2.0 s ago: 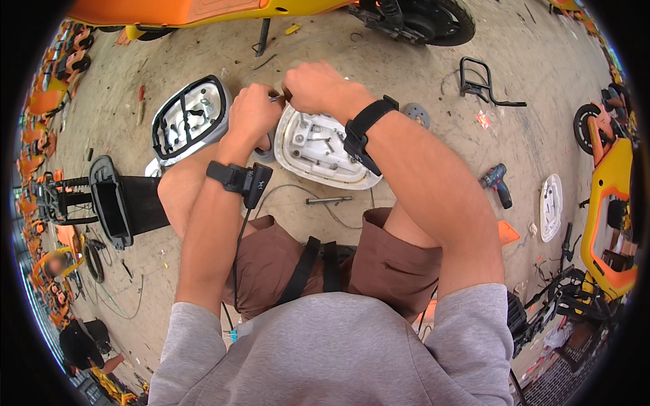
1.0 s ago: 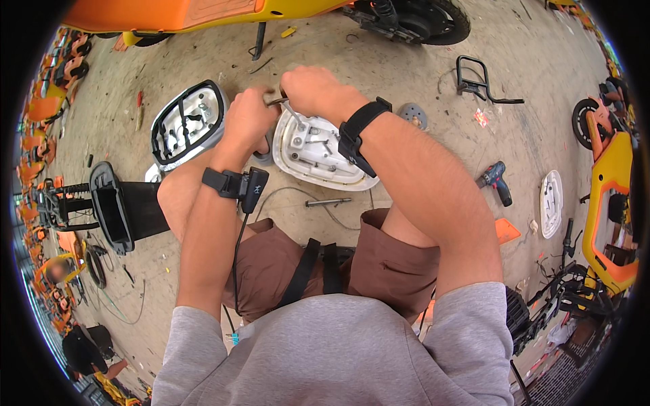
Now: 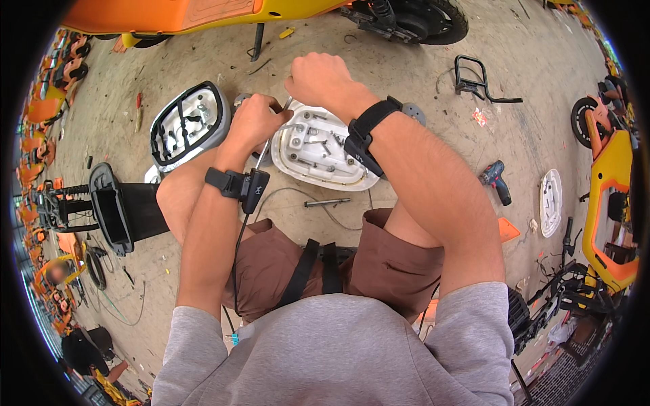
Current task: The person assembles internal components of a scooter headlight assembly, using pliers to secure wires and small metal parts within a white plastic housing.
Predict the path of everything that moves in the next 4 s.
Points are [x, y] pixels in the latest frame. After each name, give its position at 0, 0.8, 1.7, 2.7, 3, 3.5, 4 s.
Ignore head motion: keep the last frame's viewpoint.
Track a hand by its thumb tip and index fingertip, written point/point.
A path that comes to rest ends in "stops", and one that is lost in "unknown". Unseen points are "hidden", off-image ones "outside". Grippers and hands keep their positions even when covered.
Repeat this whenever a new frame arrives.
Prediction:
left hand: [288, 115]/[277, 112] [291, 120]/[275, 112] [277, 76]/[275, 49] [303, 105]/[277, 69] [305, 102]/[288, 74] stops
right hand: [297, 84]/[303, 81] [298, 85]/[307, 82] [312, 120]/[279, 59] [311, 125]/[279, 43] stops

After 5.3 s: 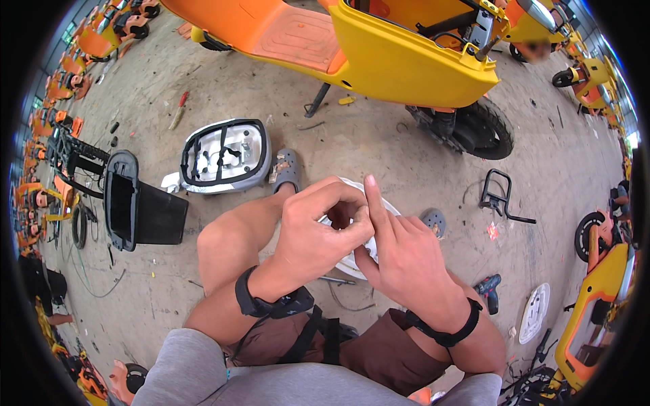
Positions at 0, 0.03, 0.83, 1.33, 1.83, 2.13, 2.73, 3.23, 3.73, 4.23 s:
silver T-handle socket wrench: hidden hidden hidden hidden [337, 207] [337, 207] [319, 218] [327, 195] [326, 197] [329, 189]
left hand: [365, 214]/[363, 206] [365, 214]/[363, 206] [367, 209]/[367, 204] [362, 212]/[358, 205] [333, 181]/[329, 174] [319, 154]/[317, 133] [313, 221]/[304, 211] [320, 198]/[319, 182] [324, 193]/[321, 172] [325, 195]/[329, 185]
right hand: [366, 243]/[374, 179] [365, 245]/[373, 178] [361, 249]/[373, 177] [356, 254]/[367, 179] [356, 251]/[371, 179] [363, 243]/[375, 179] [365, 221]/[361, 202] [352, 219]/[349, 202] [328, 325]/[309, 323] outside

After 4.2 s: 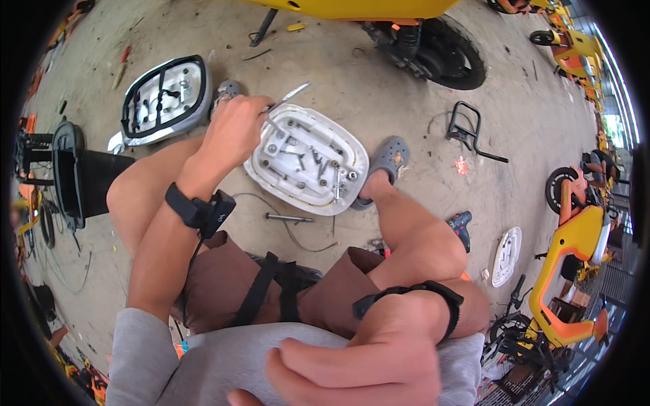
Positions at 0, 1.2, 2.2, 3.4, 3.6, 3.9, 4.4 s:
silver T-handle socket wrench: [272, 108] [275, 115] [277, 93] [292, 96] [277, 98] [274, 101] [298, 99]
left hand: [270, 117]/[275, 107] [269, 107]/[277, 95] [275, 113]/[280, 96] [277, 119]/[265, 119] [279, 124]/[274, 126] [265, 118]/[268, 102] [312, 134]/[310, 130]
right hand: outside [310, 136]/[308, 118] [303, 134]/[303, 132] [295, 119]/[296, 113] [284, 123]/[284, 111] [296, 127]/[293, 118] [319, 112]/[315, 96]

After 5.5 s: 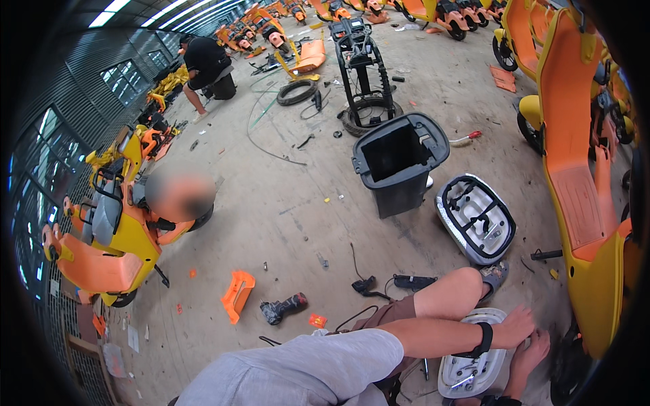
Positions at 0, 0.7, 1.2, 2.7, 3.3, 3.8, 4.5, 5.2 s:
silver T-handle socket wrench: [534, 331] [531, 332] [528, 333] [530, 341] [526, 344] [522, 335] [524, 326] [525, 327]
left hand: [524, 333]/[524, 331] [517, 341]/[519, 338] [513, 347]/[512, 345] [520, 339]/[519, 337] [519, 340]/[517, 337] [517, 337]/[520, 332] [505, 338]/[503, 330] [511, 335]/[517, 328]
right hand: [526, 340]/[536, 330] [514, 347]/[518, 340] [516, 346]/[518, 338] [525, 347]/[540, 333] [525, 349]/[534, 340] [518, 343]/[518, 334] [520, 336]/[526, 325] [521, 336]/[533, 322]

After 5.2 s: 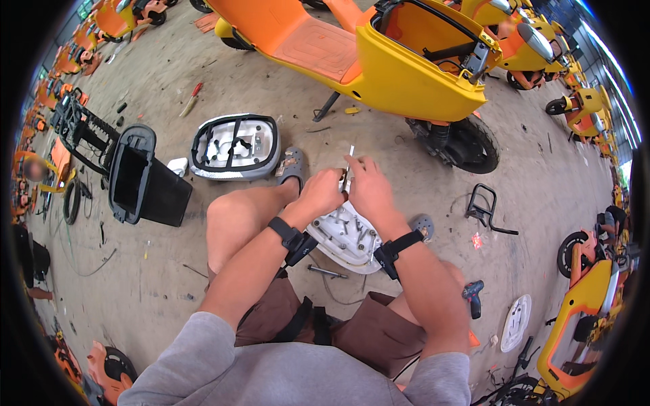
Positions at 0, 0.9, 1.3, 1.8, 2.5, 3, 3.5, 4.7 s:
silver T-handle socket wrench: [347, 173] [333, 167] [342, 176] [340, 175] [341, 167] [347, 174] [371, 161] [379, 180]
left hand: [342, 191]/[343, 180] [337, 178]/[329, 156] [329, 177]/[336, 172] [334, 174]/[336, 167] [337, 182]/[337, 171] [350, 189]/[351, 178] [354, 179]/[356, 169] [365, 183]/[364, 179]
right hand: [351, 181]/[349, 162] [346, 196]/[351, 196] [355, 185]/[356, 180] [351, 179]/[354, 174] [352, 198]/[350, 192] [364, 195]/[369, 195] [376, 182]/[374, 169] [373, 185]/[374, 177]

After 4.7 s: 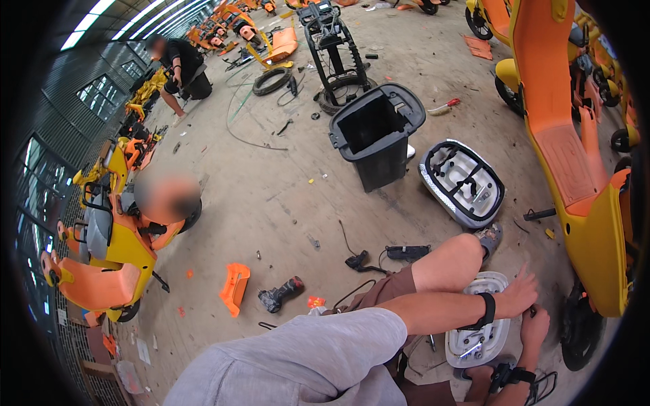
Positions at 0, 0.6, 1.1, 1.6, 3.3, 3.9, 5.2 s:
silver T-handle socket wrench: [532, 310] [519, 289] [522, 301] [525, 304] [503, 313] [494, 308] [530, 289]
dark adjustable wrench: hidden hidden [335, 187] [335, 187] [325, 216] [379, 204] [551, 229]
left hand: [523, 303]/[525, 299] [530, 315]/[534, 307] [555, 333]/[559, 328] [335, 212]/[335, 207] [311, 218]/[312, 222] [370, 220]/[384, 213] [553, 246]/[551, 250]
right hand: [527, 310]/[531, 304] [525, 315]/[530, 310] [528, 310]/[536, 303] [523, 313]/[528, 308] [499, 321]/[510, 315] [494, 324]/[516, 307] [522, 295]/[515, 306]

